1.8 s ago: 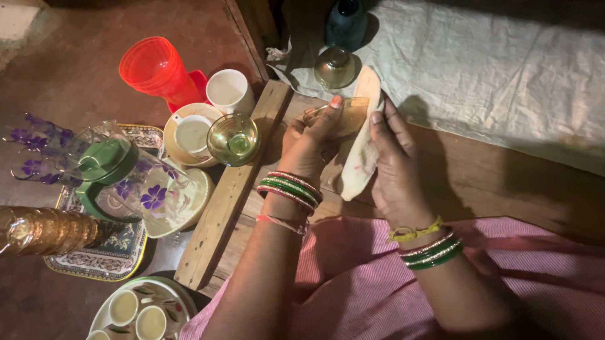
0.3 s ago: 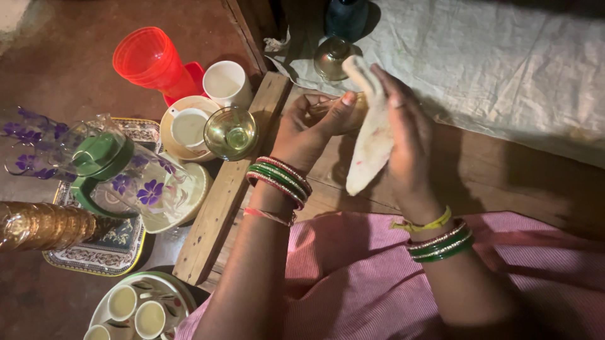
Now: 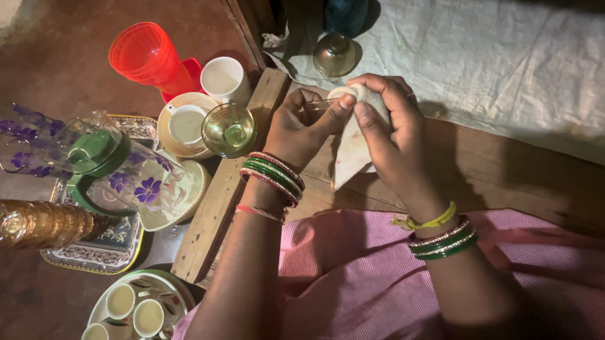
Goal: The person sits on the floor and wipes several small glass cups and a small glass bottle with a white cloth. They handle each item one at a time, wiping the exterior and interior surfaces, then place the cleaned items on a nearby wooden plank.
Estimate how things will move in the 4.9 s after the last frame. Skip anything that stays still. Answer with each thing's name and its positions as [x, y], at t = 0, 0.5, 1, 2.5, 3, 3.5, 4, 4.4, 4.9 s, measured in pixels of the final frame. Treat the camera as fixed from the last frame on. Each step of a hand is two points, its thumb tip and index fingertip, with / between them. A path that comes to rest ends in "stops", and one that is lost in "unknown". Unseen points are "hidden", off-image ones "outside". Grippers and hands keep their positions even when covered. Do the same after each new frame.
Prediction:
small amber glass cup: [326, 111] [349, 104] [323, 114] [326, 99] [333, 96] [338, 103] [338, 105] [344, 108] [340, 113]
white wiping cloth: [354, 140] [379, 132] [352, 144] [346, 140] [357, 140] [354, 139] [362, 141] [360, 141] [354, 146]
left hand: [348, 103]/[335, 103] [335, 94]/[338, 101] [348, 102]/[324, 101] [328, 69]/[347, 99] [341, 78]/[350, 107] [325, 71]/[367, 101] [314, 69]/[361, 97] [334, 68]/[366, 95] [339, 83]/[336, 109]
right hand: [357, 105]/[355, 88] [398, 84]/[383, 67] [357, 107]/[351, 94] [358, 108]/[354, 91] [364, 106]/[362, 91] [365, 107]/[360, 92] [369, 114]/[369, 90] [368, 121]/[368, 98] [344, 138]/[349, 105]

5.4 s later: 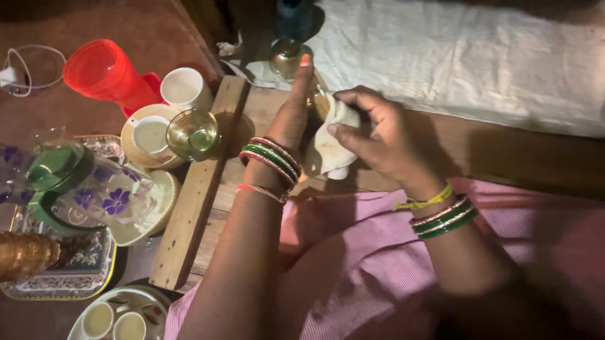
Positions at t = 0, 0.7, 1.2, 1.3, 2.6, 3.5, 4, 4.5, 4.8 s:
small amber glass cup: [317, 99] [331, 105] [316, 111] [310, 112] [322, 114] [331, 110] [313, 98] [303, 56] [301, 48]
white wiping cloth: [335, 138] [342, 138] [337, 141] [337, 142] hidden [351, 161] stops
left hand: [303, 62]/[343, 92] [325, 65]/[343, 101] [298, 66]/[325, 98] [286, 73]/[317, 101] [323, 94]/[319, 91] [350, 123]/[305, 80] [307, 107]/[290, 84] [303, 69]/[278, 51] [301, 59]/[278, 43]
right hand: [331, 131]/[330, 102] [350, 141]/[351, 108] [339, 158]/[339, 128] [343, 152]/[342, 125] [327, 147]/[327, 134] [358, 110]/[347, 95] [336, 100]/[329, 80] [318, 73]/[321, 40] [315, 69]/[319, 30]

